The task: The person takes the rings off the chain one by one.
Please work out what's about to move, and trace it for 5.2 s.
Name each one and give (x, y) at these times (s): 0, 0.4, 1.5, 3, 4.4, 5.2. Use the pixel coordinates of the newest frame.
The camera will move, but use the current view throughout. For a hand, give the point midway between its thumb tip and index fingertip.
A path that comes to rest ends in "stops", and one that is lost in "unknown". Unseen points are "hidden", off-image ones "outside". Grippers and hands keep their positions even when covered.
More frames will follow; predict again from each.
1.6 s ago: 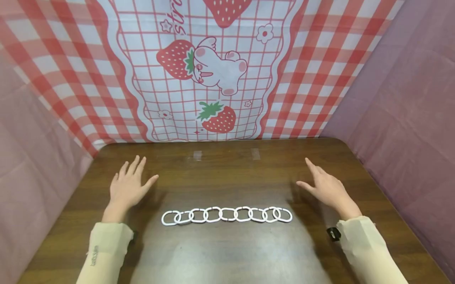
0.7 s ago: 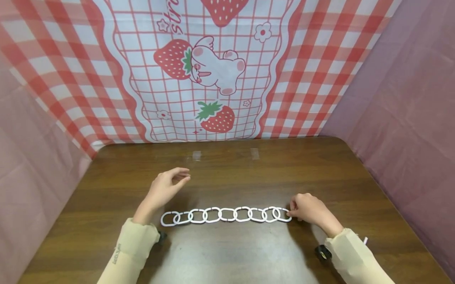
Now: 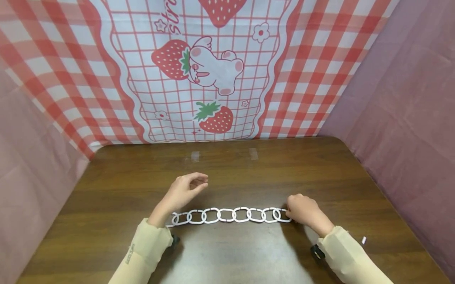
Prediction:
white plastic ring chain: (212, 215) (212, 215) (225, 215) (212, 215) (221, 215) (222, 215)
white plastic ring: (282, 215) (282, 219) (266, 205) (265, 190) (268, 188) (261, 193)
white plastic ring: (270, 215) (270, 215) (262, 213) (256, 201) (250, 192) (251, 195)
white plastic ring: (257, 215) (257, 215) (257, 215) hidden (240, 203) (240, 202)
left hand: (213, 181) (224, 186) (249, 194) (262, 205) (248, 193) (250, 194)
right hand: (295, 213) (292, 214) (274, 201) (273, 183) (277, 179) (268, 183)

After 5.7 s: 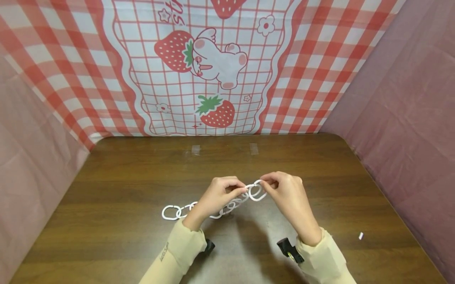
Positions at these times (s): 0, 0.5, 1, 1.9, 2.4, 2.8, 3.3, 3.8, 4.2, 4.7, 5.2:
white plastic ring: (259, 190) (259, 192) (259, 193) (259, 191) (266, 181) (274, 176) (275, 180) (273, 189) stops
right hand: (265, 180) (265, 182) (265, 183) (265, 181) (276, 173) (284, 169) (284, 173) (282, 184) (282, 187) (281, 184) (268, 180)

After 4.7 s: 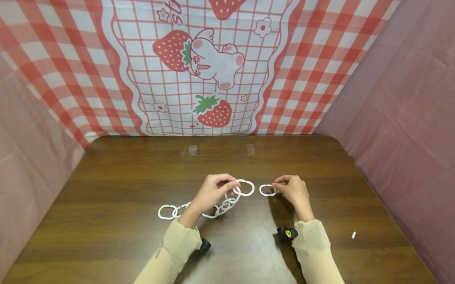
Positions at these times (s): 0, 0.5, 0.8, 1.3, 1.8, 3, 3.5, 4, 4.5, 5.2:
white plastic ring chain: (219, 208) (220, 207) (220, 205) (221, 203) (221, 206) (219, 203) (216, 200) (215, 199) (216, 200) (218, 201)
white plastic ring: (244, 188) (244, 185) (243, 183) (245, 179) (249, 179) (254, 173) (257, 171) (258, 171) (256, 173) (254, 175)
white plastic ring: (232, 194) (233, 192) (232, 189) (235, 187) (240, 192) (240, 183) (240, 178) (240, 175) (241, 176) (245, 181)
right hand: (277, 183) (265, 178) (256, 183) (255, 181) (260, 176) (265, 171) (269, 169) (270, 169) (268, 170) (263, 171)

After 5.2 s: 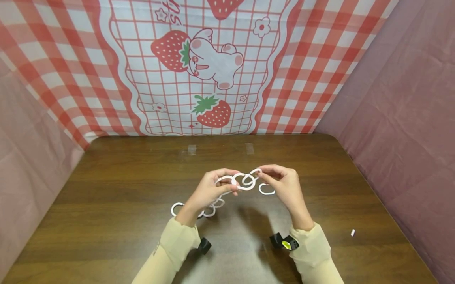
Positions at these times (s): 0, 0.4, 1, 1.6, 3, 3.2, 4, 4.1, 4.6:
white plastic ring: (252, 176) (250, 178) (251, 181) (252, 184) (267, 176) (272, 176) (284, 181) (285, 183) (283, 187)
right hand: (261, 172) (258, 172) (258, 174) (259, 176) (277, 172) (282, 172) (293, 179) (294, 181) (293, 187)

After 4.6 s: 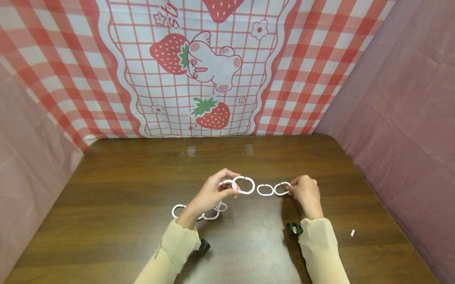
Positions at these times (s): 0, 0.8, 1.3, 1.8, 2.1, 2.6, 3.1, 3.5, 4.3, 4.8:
white plastic ring: (244, 185) (244, 186) (243, 185) (243, 185) (243, 185) (243, 181) (249, 179) (251, 178) (253, 179) (252, 182)
right hand: (292, 188) (285, 187) (274, 180) (266, 181) (260, 183) (253, 187) (259, 180) (261, 177) stops

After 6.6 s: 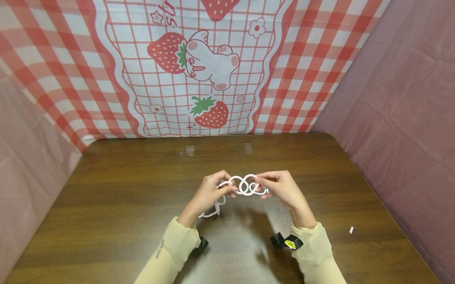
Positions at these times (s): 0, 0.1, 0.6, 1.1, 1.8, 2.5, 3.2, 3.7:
white plastic ring: (249, 185) (250, 184) (252, 180) (255, 174) (250, 180) (242, 190) stops
right hand: (260, 179) (261, 179) (263, 176) (265, 172) (260, 177) (252, 187) (252, 189) (254, 182)

